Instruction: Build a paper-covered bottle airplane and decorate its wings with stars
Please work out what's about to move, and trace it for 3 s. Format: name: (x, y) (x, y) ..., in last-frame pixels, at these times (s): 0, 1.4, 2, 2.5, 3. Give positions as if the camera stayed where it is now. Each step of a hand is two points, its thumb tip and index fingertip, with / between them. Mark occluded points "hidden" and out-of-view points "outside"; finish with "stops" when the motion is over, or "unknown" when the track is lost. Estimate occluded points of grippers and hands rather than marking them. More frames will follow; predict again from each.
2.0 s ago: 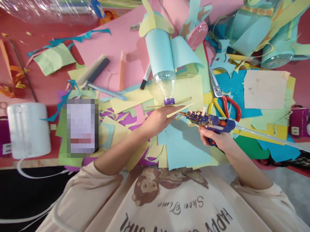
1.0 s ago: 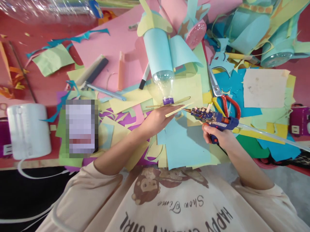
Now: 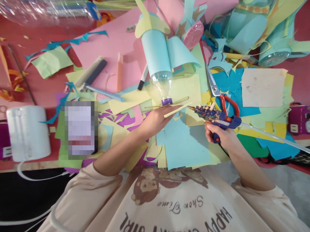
blue hot glue gun: (219, 119) (221, 118) (224, 116) (224, 116) (241, 114)
left hand: (176, 113)/(183, 106) (175, 112)/(182, 106) (174, 113)/(182, 106) (173, 113)/(182, 106) (174, 114)/(177, 115)
right hand: (204, 125)/(209, 133) (206, 124)/(208, 131) (208, 122)/(211, 130) (209, 122)/(211, 130) (236, 124)/(225, 120)

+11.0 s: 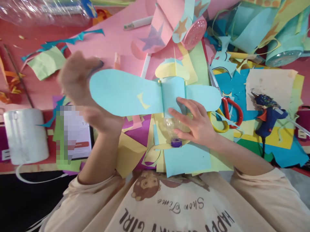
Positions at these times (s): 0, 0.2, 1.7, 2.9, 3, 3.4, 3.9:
blue paper-covered bottle airplane: (174, 100) (173, 100) (176, 107) (179, 107) stops
light blue paper wing: hidden (127, 92) (142, 93) (145, 97) (146, 97) (146, 97) (146, 100)
small yellow paper scrap: (142, 101) (142, 101) (142, 101) (155, 95) (162, 86) hidden hidden
right hand: (173, 128)/(168, 112) (173, 129)/(169, 112) (154, 112)/(151, 100) (160, 90)/(158, 96) (165, 84)/(164, 91) (160, 92)/(159, 97) (154, 102)/(159, 108)

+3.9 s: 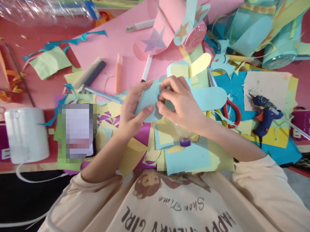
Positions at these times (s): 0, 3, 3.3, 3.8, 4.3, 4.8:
blue paper-covered bottle airplane: (181, 106) (174, 102) (174, 102) (181, 84) (177, 85) (176, 84)
light blue paper wing: (149, 100) hidden hidden (174, 117) (172, 117) (172, 117)
right hand: (157, 101)/(161, 107) (177, 134)/(178, 108) (172, 134)/(182, 99) (205, 95)/(204, 77) (200, 92)/(197, 76) (204, 94)/(199, 81)

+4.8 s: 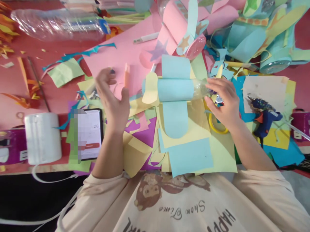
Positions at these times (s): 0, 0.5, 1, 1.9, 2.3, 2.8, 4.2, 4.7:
blue paper-covered bottle airplane: (179, 90) (179, 90) (179, 90) (179, 90) (179, 90) (185, 88) (186, 91) (186, 91)
light blue paper wing: (175, 120) (175, 120) (175, 120) (175, 120) (175, 120) (180, 118) (182, 120) (182, 120)
yellow marker: (237, 64) (237, 64) (261, 44) (206, 135) (225, 95) (216, 84) (190, 115) (196, 114)
left hand: (129, 89)/(113, 71) (127, 88)/(119, 84) (108, 93)/(126, 92) (168, 133)/(175, 125) (156, 120)/(161, 111) (172, 117)/(173, 103) (174, 119)/(174, 105) (175, 120)/(174, 105)
right hand: (205, 98)/(200, 86) (234, 76)/(226, 69) (243, 60)/(247, 59) (197, 138)/(190, 136) (210, 104)/(208, 96) (201, 99)/(202, 86) (179, 115)/(178, 117) (184, 114)/(185, 117)

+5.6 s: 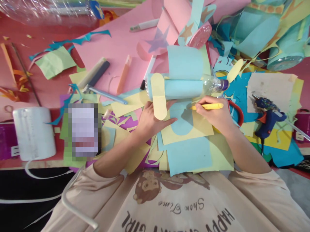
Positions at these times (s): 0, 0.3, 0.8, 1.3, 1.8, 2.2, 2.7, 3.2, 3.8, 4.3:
yellow marker: (209, 106) (211, 106) (214, 106) (212, 111) (204, 114) (200, 116) (203, 119) (172, 86) (142, 54) (142, 54)
translucent marker cap: (107, 115) (107, 115) (107, 115) (104, 116) (154, 123) (172, 122) (178, 126) hidden hidden hidden
orange marker: (124, 75) (124, 75) (124, 75) (124, 75) (124, 75) (124, 75) (124, 75) (116, 70) (109, 65) (138, 87)
left hand: (175, 118)/(174, 101) (174, 117)/(174, 100) (173, 118)/(172, 103) (110, 113)/(108, 108) (152, 125)/(149, 119) (171, 120)/(167, 118) (179, 128)/(174, 127) unknown
right hand: (196, 107)/(200, 111) (199, 105)/(201, 111) (199, 101)/(199, 109) (197, 107)/(197, 115) (200, 111)/(191, 110) (199, 114)/(191, 114) (197, 118)/(190, 119) (201, 121)/(186, 111) (190, 118)/(183, 118) (188, 123)/(180, 115)

